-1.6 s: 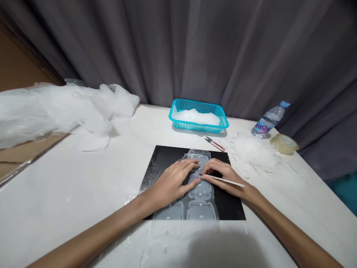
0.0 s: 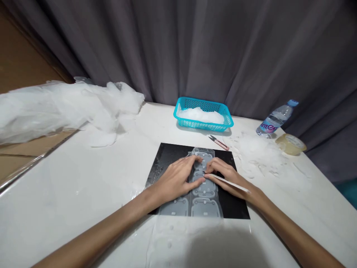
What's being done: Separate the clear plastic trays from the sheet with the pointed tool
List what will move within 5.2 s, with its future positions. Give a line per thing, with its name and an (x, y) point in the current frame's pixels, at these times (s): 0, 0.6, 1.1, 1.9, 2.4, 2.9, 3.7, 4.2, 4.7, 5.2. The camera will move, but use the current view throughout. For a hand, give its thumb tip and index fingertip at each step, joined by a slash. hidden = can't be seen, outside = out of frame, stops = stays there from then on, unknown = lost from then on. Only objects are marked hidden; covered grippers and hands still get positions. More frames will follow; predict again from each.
white pointed craft knife: (226, 182) (227, 188) (251, 135) (244, 147) (235, 152) (231, 155) (234, 152) (238, 151) (243, 149) (241, 149)
clear plastic tray: (204, 161) (199, 161) (230, 134) (195, 171) (194, 172) (196, 174) (200, 170) (202, 169) stops
left hand: (204, 179)/(203, 162) (204, 171)/(189, 173) (202, 178)/(192, 180) (197, 166)/(199, 170) (198, 167)/(198, 167) (198, 164)/(202, 159) (197, 168)/(204, 156) (201, 173)/(205, 156) (201, 170)/(201, 159) (201, 169)/(200, 165)
right hand: (208, 176)/(210, 178) (207, 173)/(200, 168) (233, 127)/(229, 132) (217, 160)/(203, 148) (203, 158)/(205, 164) (201, 162)/(207, 168) (206, 160)/(211, 165) (208, 159)/(214, 165) stops

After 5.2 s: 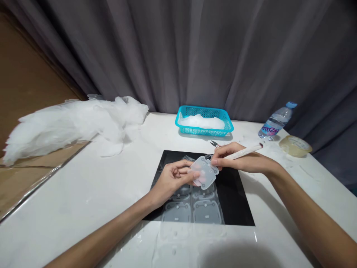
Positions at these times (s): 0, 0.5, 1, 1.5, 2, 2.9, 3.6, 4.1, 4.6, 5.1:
white pointed craft knife: (239, 154) (235, 154) (234, 156) (234, 159) (235, 158) (240, 161) (242, 159) (252, 134) (252, 128) (239, 190)
clear plastic tray: (204, 173) (202, 174) (201, 176) (203, 179) (203, 177) (202, 182) (201, 179) (227, 134) (226, 126) hidden
left hand: (202, 175)/(201, 171) (201, 174)/(199, 171) (202, 176)/(199, 172) (203, 179)/(200, 174) (202, 176)/(199, 171) (201, 186)/(197, 178) (198, 179)/(193, 177) (207, 206)/(206, 177) (206, 197)/(208, 174) (203, 186)/(203, 169)
right hand: (210, 164)/(216, 171) (207, 164)/(210, 169) (207, 167)/(208, 171) (207, 171)/(211, 176) (207, 171)/(214, 175) (212, 176)/(214, 178) (212, 176)/(216, 178) (227, 132)/(229, 139) (228, 128)/(231, 135) (215, 187)/(216, 187)

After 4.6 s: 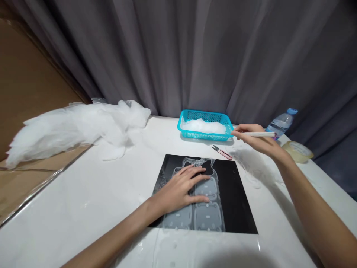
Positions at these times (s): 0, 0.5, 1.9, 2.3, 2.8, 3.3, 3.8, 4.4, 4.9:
white pointed craft knife: (255, 134) (243, 196) (233, 201) (237, 207) (238, 210) (239, 205) (234, 203) (232, 210) (250, 150)
clear plastic sheet of trays: (194, 205) (193, 205) (194, 216) (195, 215) (196, 215) (195, 214) (195, 214) (194, 214) (194, 211)
clear plastic tray: (206, 188) (206, 188) (206, 188) (206, 188) (206, 188) (206, 188) (206, 188) (206, 188) (222, 146)
left hand: (209, 203)/(211, 179) (206, 192)/(206, 173) (210, 204)/(209, 180) (210, 203)/(210, 180) (210, 203)/(209, 180) (211, 202)/(211, 180) (211, 203)/(210, 180) (210, 203)/(209, 176) (208, 201)/(201, 163)
right hand: (231, 133)/(234, 140) (219, 192)/(219, 192) (211, 197)/(213, 198) (215, 197)/(217, 201) (216, 197)/(217, 201) (216, 198)/(217, 199) (213, 196)/(215, 198) (211, 194)/(209, 191) (230, 144)/(229, 148)

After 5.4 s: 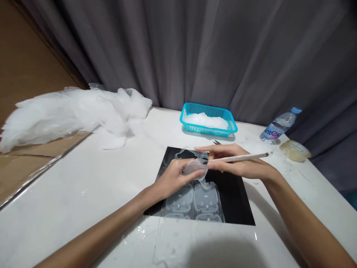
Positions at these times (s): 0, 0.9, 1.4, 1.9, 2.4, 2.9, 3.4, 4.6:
white pointed craft knife: (239, 158) (225, 169) (234, 159) (233, 165) (225, 166) (224, 117) (217, 177) (209, 201)
clear plastic tray: (195, 169) (191, 172) (164, 145) (187, 172) (188, 174) (210, 119) hidden hidden
left hand: (205, 171)/(202, 164) (202, 165)/(198, 168) (177, 138)/(174, 143) (197, 164)/(194, 168) (196, 164)/(194, 168) (193, 172)/(194, 158) (186, 195)/(191, 167) (184, 188)/(190, 169)
right hand: (211, 161)/(200, 155) (201, 169)/(203, 171) (214, 157)/(217, 160) (208, 164)/(211, 171) (198, 164)/(202, 172) (213, 112)/(217, 123) (197, 169)/(193, 164) (191, 186)/(191, 189)

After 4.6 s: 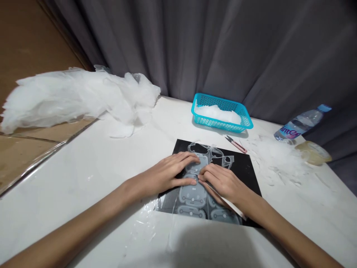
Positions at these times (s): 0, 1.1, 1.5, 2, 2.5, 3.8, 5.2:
white pointed craft knife: (224, 199) (228, 200) (250, 150) (240, 162) (226, 177) (234, 186) (237, 185)
clear plastic tray: (197, 165) (196, 163) (213, 146) (193, 159) (190, 165) (191, 170) (196, 174)
left hand: (196, 183)/(202, 163) (197, 173)/(182, 181) (196, 171)/(185, 166) (204, 162)/(196, 162) (205, 162)/(197, 164) (206, 162)/(197, 169) (207, 170)/(202, 169)
right hand: (204, 181)/(203, 185) (207, 172)/(201, 169) (228, 141)/(224, 145) (219, 148)/(211, 149) (205, 168)/(201, 167) (215, 164)/(209, 165) (211, 169)/(211, 175)

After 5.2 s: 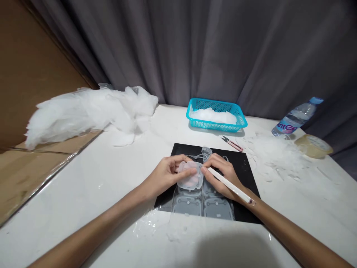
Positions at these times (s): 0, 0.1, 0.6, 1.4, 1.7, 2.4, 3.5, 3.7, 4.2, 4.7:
white pointed craft knife: (228, 183) (227, 185) (228, 184) (228, 181) (246, 146) (249, 157) (240, 190) (240, 192) (244, 197) (241, 208)
clear plastic sheet of trays: (202, 195) (202, 195) (202, 195) (202, 195) (202, 195) (203, 191) (200, 184) stops
clear plastic tray: (190, 176) (190, 176) (192, 172) (195, 174) (214, 138) (243, 120) stops
clear plastic tray: (209, 190) (209, 190) (209, 190) (209, 190) (209, 190) (209, 190) (209, 190) (209, 190) (209, 190) (210, 170)
left hand: (198, 171)/(196, 170) (199, 173)/(195, 171) (188, 152)/(195, 167) (197, 167)/(199, 169) (204, 184)/(203, 178) (210, 203)/(210, 175) (211, 190)/(210, 174) (211, 191)/(211, 176) (212, 192)/(210, 175) (211, 191)/(208, 158)
right hand: (204, 169)/(204, 175) (204, 169)/(205, 175) (205, 167)/(207, 175) (206, 164)/(207, 173) (220, 129)/(221, 137) (226, 147)/(221, 144) (220, 187)/(216, 188) (220, 188)/(215, 188) (222, 188)/(215, 186) (218, 184)/(208, 177)

